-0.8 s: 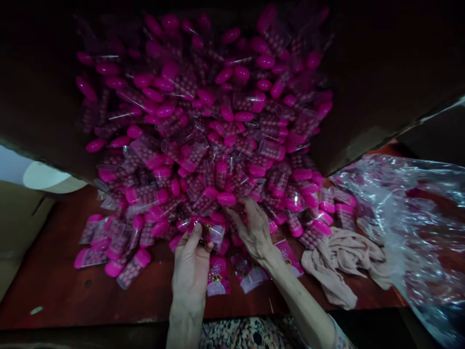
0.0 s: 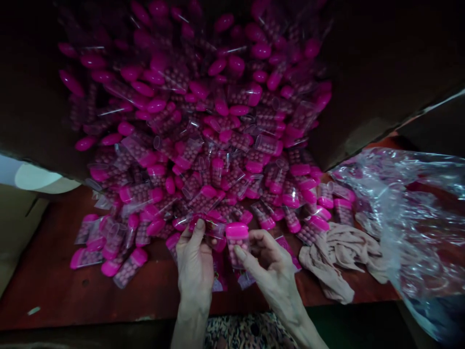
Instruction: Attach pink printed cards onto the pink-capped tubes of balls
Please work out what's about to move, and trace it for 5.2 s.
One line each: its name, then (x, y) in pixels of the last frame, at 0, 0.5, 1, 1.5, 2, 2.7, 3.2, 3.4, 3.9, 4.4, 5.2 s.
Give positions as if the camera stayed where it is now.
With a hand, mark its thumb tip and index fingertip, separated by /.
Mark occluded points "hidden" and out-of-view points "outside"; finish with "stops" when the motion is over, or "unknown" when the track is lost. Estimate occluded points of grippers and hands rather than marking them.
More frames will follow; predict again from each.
pink printed card: (209, 229) (212, 225) (215, 229) (214, 236) (215, 235) (216, 228) (221, 220) (223, 219) (228, 222) (228, 219) (224, 206)
pink-capped tube of balls: (238, 243) (234, 250) (242, 246) (250, 245) (244, 247) (241, 253) (238, 251) (241, 249) (241, 253) (241, 251) (234, 236)
left hand: (204, 219)/(199, 221) (207, 220)/(205, 224) (215, 221)/(210, 220) (211, 220)/(211, 223) (213, 220)/(209, 222) (213, 220)/(212, 222) (225, 223)/(221, 225) (231, 226)/(228, 225) (243, 234)/(238, 230) (238, 234)/(241, 235) (236, 222)/(233, 219)
right hand: (237, 248)/(241, 244) (234, 256)/(236, 251) (243, 251)/(245, 247) (253, 247)/(253, 243) (244, 250)/(247, 248) (238, 260)/(240, 252) (241, 254)/(240, 248) (243, 255)/(242, 245) (246, 250)/(243, 244) (245, 248)/(241, 246) (239, 234)/(236, 230)

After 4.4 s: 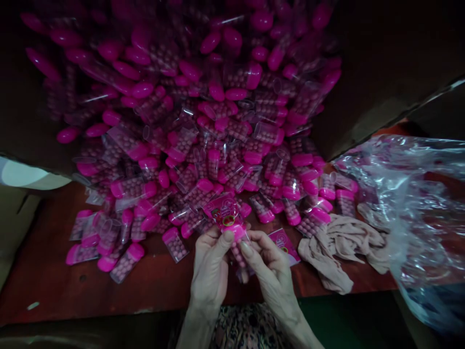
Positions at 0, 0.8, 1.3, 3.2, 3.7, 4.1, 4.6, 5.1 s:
pink printed card: (225, 213) (219, 201) (217, 205) hidden hidden hidden hidden hidden
pink-capped tube of balls: (238, 246) (231, 231) (230, 234) hidden hidden hidden hidden hidden
beige cloth rag: (337, 246) (337, 246) (337, 246) (342, 240) (348, 238) (346, 237) (342, 247) (342, 247)
left hand: (235, 229)/(238, 230) (233, 217)/(229, 214) (228, 217)/(227, 219) unknown
right hand: (243, 244)/(239, 240) (236, 230)/(233, 225) (229, 234)/(228, 235) (320, 247)/(326, 235) (335, 246)/(329, 253) (336, 246)/(337, 242) (255, 244)/(251, 246) (267, 246)/(258, 243)

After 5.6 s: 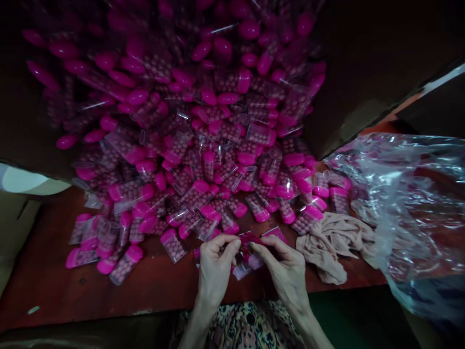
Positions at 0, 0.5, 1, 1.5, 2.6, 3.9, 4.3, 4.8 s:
pink printed card: (249, 248) (254, 243) (266, 241) (241, 255) (217, 237) (197, 228) (202, 226) (208, 226)
pink-capped tube of balls: hidden hidden hidden hidden hidden (241, 234) (229, 249) (227, 250)
left hand: (238, 239)/(242, 245) (243, 246)/(244, 241) (240, 242)/(246, 239) (242, 242)/(243, 242) (211, 228)/(205, 226) (186, 217)/(183, 220) (195, 214)/(193, 217) (202, 215)/(200, 217)
right hand: (254, 243)/(255, 242) (266, 241)/(260, 237) (270, 235)/(270, 233) (246, 252)/(243, 254) (234, 227)/(229, 241) (256, 208)/(234, 221) (234, 239)/(228, 231) (229, 242)/(227, 227)

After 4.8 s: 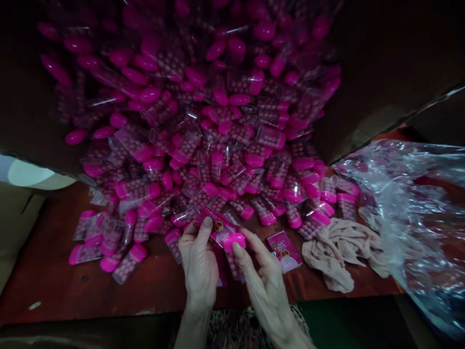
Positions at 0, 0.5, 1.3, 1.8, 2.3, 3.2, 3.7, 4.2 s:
pink printed card: (217, 228) (224, 221) (228, 221) (230, 223) (219, 214) (220, 215) (216, 217) (230, 225)
pink-capped tube of balls: (235, 253) (243, 246) (246, 244) (243, 242) (244, 237) (240, 242) (236, 240) (241, 239)
left hand: (211, 216)/(208, 218) (230, 224)/(226, 218) (245, 234)/(236, 218) (248, 235)/(243, 228) (231, 219)/(231, 221) (225, 225)/(231, 232) (222, 228)/(229, 228) (235, 234)/(240, 240)
right hand: (238, 245)/(235, 229) (247, 238)/(253, 219) (247, 242)/(257, 208) (243, 246)/(255, 212) (244, 246)/(241, 236) (243, 252)/(237, 258) (239, 250)/(235, 258) (238, 250)/(236, 257)

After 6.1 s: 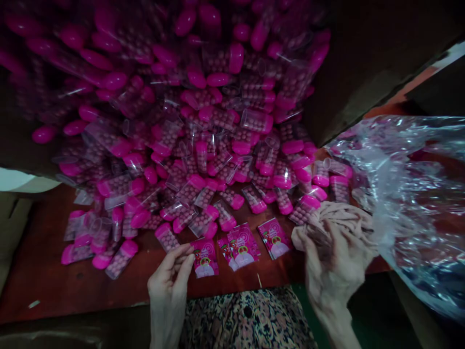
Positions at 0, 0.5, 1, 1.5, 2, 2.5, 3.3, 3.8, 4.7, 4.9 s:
pink printed card: (242, 245) (239, 245) (239, 244) (225, 239) (213, 227) (197, 228) (191, 230) (185, 228) stops
left hand: (193, 255)/(189, 248) (209, 259)/(209, 251) (232, 244)/(234, 239) (223, 227)/(217, 225) (212, 225)/(207, 223) (190, 219)/(185, 217) (178, 219)/(175, 223) (174, 219)/(172, 222) (172, 216)/(173, 217) (178, 217)/(177, 219)
right hand: (302, 232)/(319, 219) (247, 245)/(240, 244) (243, 251)/(243, 235) (235, 234)/(238, 258) (227, 233)/(222, 242) (229, 209)/(226, 197) (260, 212)/(244, 196) (233, 204)/(231, 184) (216, 249)/(214, 237) (212, 255)/(207, 238)

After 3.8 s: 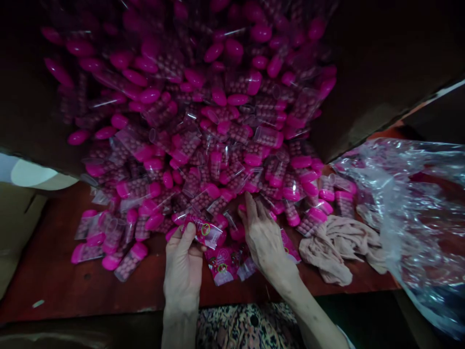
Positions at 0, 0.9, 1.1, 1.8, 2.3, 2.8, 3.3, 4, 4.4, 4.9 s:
pink printed card: (203, 232) (205, 228) (207, 231) (214, 229) (213, 228) (221, 232) (220, 223) (228, 219) (230, 219) (234, 222)
pink-capped tube of balls: hidden (235, 249) (230, 253) (237, 247) (236, 252) (238, 252) (243, 247) (243, 246) (243, 244) (244, 250)
left hand: (193, 222)/(189, 225) (192, 218)/(191, 220) (198, 220)/(196, 222) (205, 219)/(202, 222) (204, 219)/(202, 220) (211, 221)/(207, 220) (230, 225)/(219, 212) (240, 225)/(237, 222) (242, 227)/(245, 228) (248, 233)/(253, 234)
right hand: (246, 212)/(244, 193) (233, 254)/(229, 242) (228, 260)/(223, 243) (236, 253)/(225, 238) (237, 257)/(229, 238) (250, 260)/(239, 241) (250, 241)/(238, 245) (246, 244)/(236, 240) (244, 247)/(237, 243) (248, 247)/(239, 246)

